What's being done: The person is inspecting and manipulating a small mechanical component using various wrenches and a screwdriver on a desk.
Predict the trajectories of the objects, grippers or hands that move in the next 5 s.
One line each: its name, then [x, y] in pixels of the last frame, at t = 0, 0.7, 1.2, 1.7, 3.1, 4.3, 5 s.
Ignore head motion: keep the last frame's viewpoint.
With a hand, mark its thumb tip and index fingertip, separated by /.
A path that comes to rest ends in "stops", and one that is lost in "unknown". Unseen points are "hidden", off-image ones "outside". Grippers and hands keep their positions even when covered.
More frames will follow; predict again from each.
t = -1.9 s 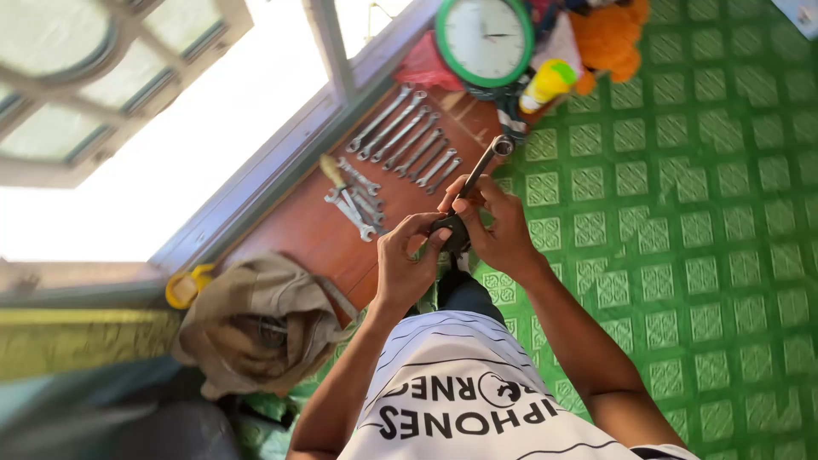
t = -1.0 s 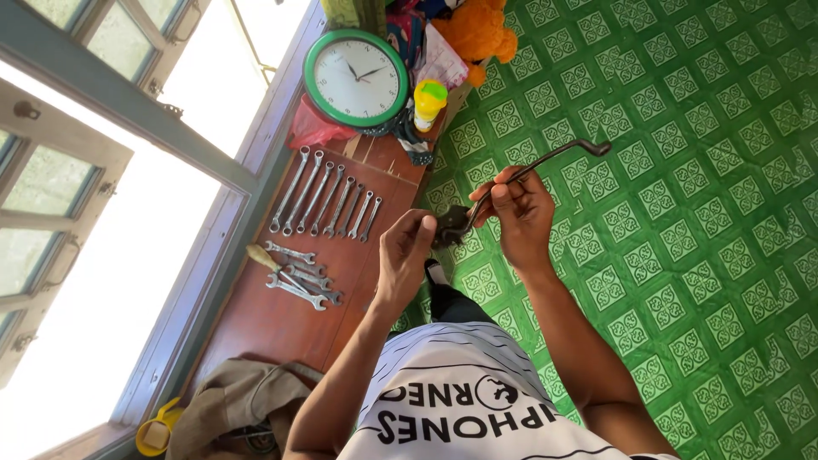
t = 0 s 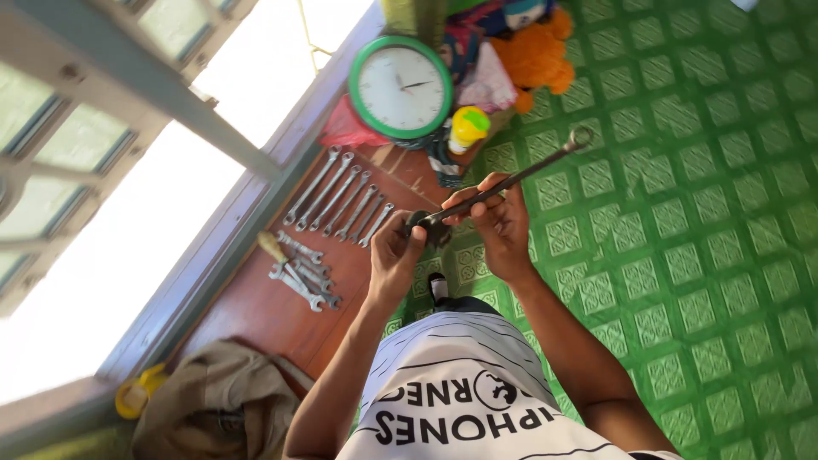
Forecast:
long dark offset ring wrench: [507, 183] [385, 184] [357, 228] [305, 275] [347, 237] [432, 184] [415, 210]
small dark metal mechanical component: [429, 230] [356, 250] [314, 297] [290, 343] [306, 309] [431, 218] [408, 203]
left hand: [424, 229]/[432, 220] [360, 267]/[355, 250] [328, 310]/[310, 288] [301, 348]/[289, 336] [304, 317]/[300, 303] [439, 235]/[442, 204] [405, 213]/[405, 197]
right hand: [476, 206]/[482, 189] [364, 217]/[364, 198] [344, 264]/[344, 254] [297, 321]/[297, 305] [327, 272]/[321, 247] [442, 218]/[422, 175] [432, 227]/[413, 201]

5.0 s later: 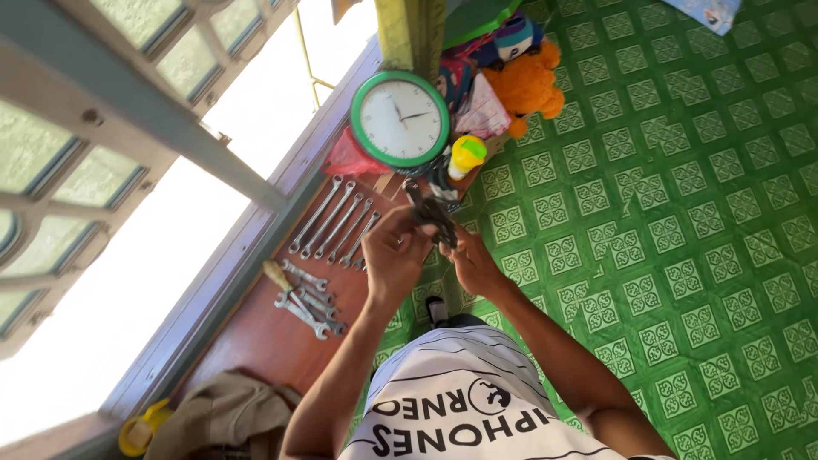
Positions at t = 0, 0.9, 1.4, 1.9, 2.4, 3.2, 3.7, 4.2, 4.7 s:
long dark offset ring wrench: [437, 225] [425, 282] [438, 297] [467, 269] [466, 252] [460, 224] [454, 199] [424, 205] [423, 197]
small dark metal mechanical component: [433, 217] [385, 282] [391, 285] [435, 265] [452, 231] [438, 204] [448, 188] [413, 190] [425, 197]
left hand: [431, 227]/[430, 212] [379, 282]/[374, 259] [389, 294]/[380, 277] [428, 270]/[423, 249] [448, 237]/[444, 212] [442, 207]/[451, 192] [447, 173]/[439, 154] [405, 175]/[395, 164] [432, 195]/[415, 169]
right hand: [455, 241]/[434, 217] [428, 285]/[445, 276] [445, 298]/[457, 293] [483, 272]/[484, 290] [486, 253]/[474, 280] [475, 219]/[486, 248] [466, 193]/[466, 223] [436, 221]/[438, 228] [437, 224]/[439, 226]

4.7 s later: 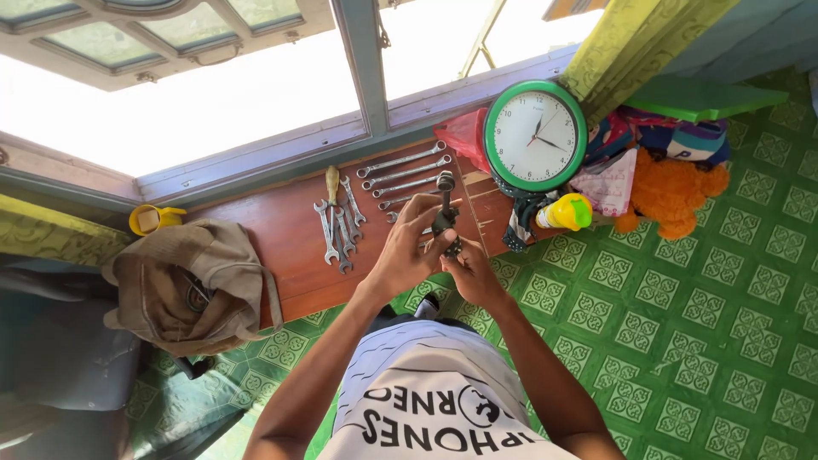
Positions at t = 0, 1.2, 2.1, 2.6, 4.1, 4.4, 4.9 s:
long dark offset ring wrench: [447, 224] [343, 288] [306, 307] [311, 301] [379, 201] [364, 214] [346, 209]
small dark metal mechanical component: [445, 231] [345, 317] [284, 353] [300, 339] [343, 270] [333, 279] [306, 268]
left hand: [453, 234]/[456, 201] [345, 307]/[342, 291] [286, 338]/[291, 343] [291, 321]/[302, 327] [357, 275]/[343, 263] [327, 274]/[339, 277] [300, 269]/[307, 262]
right hand: [441, 255]/[441, 258] [333, 295]/[334, 288] [299, 320]/[303, 306] [296, 316]/[297, 304] [367, 215]/[376, 203] [363, 215]/[360, 210] [319, 233]/[328, 220]

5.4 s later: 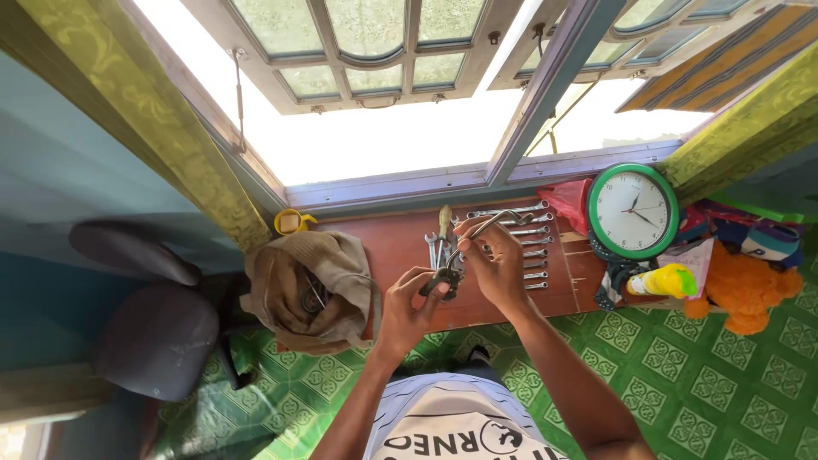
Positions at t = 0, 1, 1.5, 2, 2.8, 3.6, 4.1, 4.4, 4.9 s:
long dark offset ring wrench: [479, 229] [471, 267] [481, 263] [473, 269] [493, 243] [600, 276] [669, 319] [708, 338] [733, 355]
small dark metal mechanical component: [442, 282] [459, 251] [457, 245] [451, 240] [442, 232] [559, 264] [634, 288] [650, 295] [721, 325]
left hand: [447, 286]/[444, 277] [467, 254]/[461, 246] [464, 253]/[455, 236] [456, 245]/[456, 236] [432, 247]/[432, 222] [533, 264]/[557, 246] [631, 291]/[636, 279] [645, 293]/[650, 281] [711, 335]/[723, 321]
right hand: [460, 240]/[462, 236] [475, 268]/[461, 258] [486, 266]/[488, 271] [475, 271]/[484, 288] [501, 250]/[502, 243] [610, 288]/[617, 279] [675, 335]/[679, 329] [714, 357]/[736, 356] [733, 352]/[733, 354]

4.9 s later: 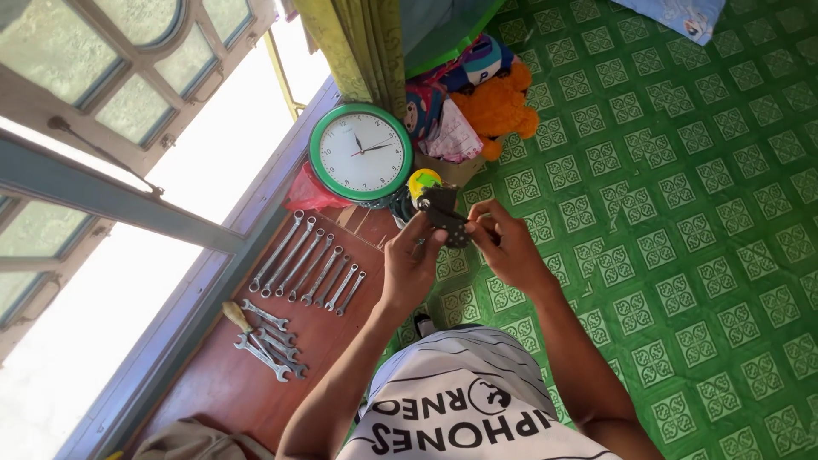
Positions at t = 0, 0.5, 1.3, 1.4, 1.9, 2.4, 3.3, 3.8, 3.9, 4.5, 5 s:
long dark offset ring wrench: [470, 226] [419, 227] [351, 275] [343, 287] [312, 331] [247, 356] [242, 368] [276, 286] [292, 273] [303, 265] [321, 335]
small dark metal mechanical component: [442, 216] [396, 220] [318, 275] [292, 290] [267, 341] [264, 400] [259, 435] [289, 346] [293, 336] [318, 333] [347, 394]
left hand: [443, 232]/[442, 211] [402, 223]/[401, 215] [320, 278]/[320, 268] [291, 294]/[286, 283] [265, 345]/[272, 332] [251, 397]/[258, 384] [248, 427]/[269, 424] [282, 342]/[293, 336] [291, 333]/[299, 327] [318, 327]/[311, 324] [333, 386]/[348, 402]
right hand: [467, 226]/[472, 224] [422, 241]/[434, 258] [362, 283]/[378, 294] [356, 292]/[373, 302] [323, 321]/[347, 333] [273, 362]/[284, 368] [248, 381]/[237, 368] [282, 307]/[271, 290] [297, 290]/[288, 275] [313, 280]/[303, 274] [323, 343]/[315, 336]

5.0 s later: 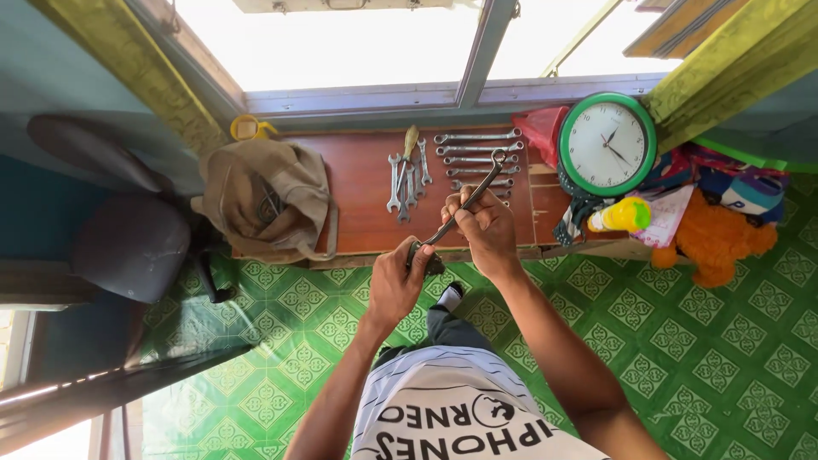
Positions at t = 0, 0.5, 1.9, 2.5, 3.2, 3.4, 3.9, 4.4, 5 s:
long dark offset ring wrench: [464, 207] [413, 267] [431, 241] [472, 192] [467, 179] [438, 170] [400, 196] [340, 150] [402, 154]
small dark metal mechanical component: [426, 259] [380, 319] [435, 237] [472, 186] [437, 164] [456, 171] [381, 167] [366, 177] [363, 187]
left hand: [430, 244]/[416, 264] [379, 310]/[382, 304] [420, 247]/[424, 215] [465, 188]/[465, 173] [418, 156]/[419, 137] [447, 174]/[447, 162] [372, 169]/[367, 158] [357, 165]/[364, 174] [364, 180]/[361, 184]
right hand: [457, 214]/[460, 203] [393, 292]/[397, 265] [437, 261]/[428, 252] [470, 215]/[459, 216] [481, 186]/[479, 211] [459, 186]/[460, 211] [426, 209]/[429, 238] [387, 202]/[374, 207] [408, 145]/[407, 145]

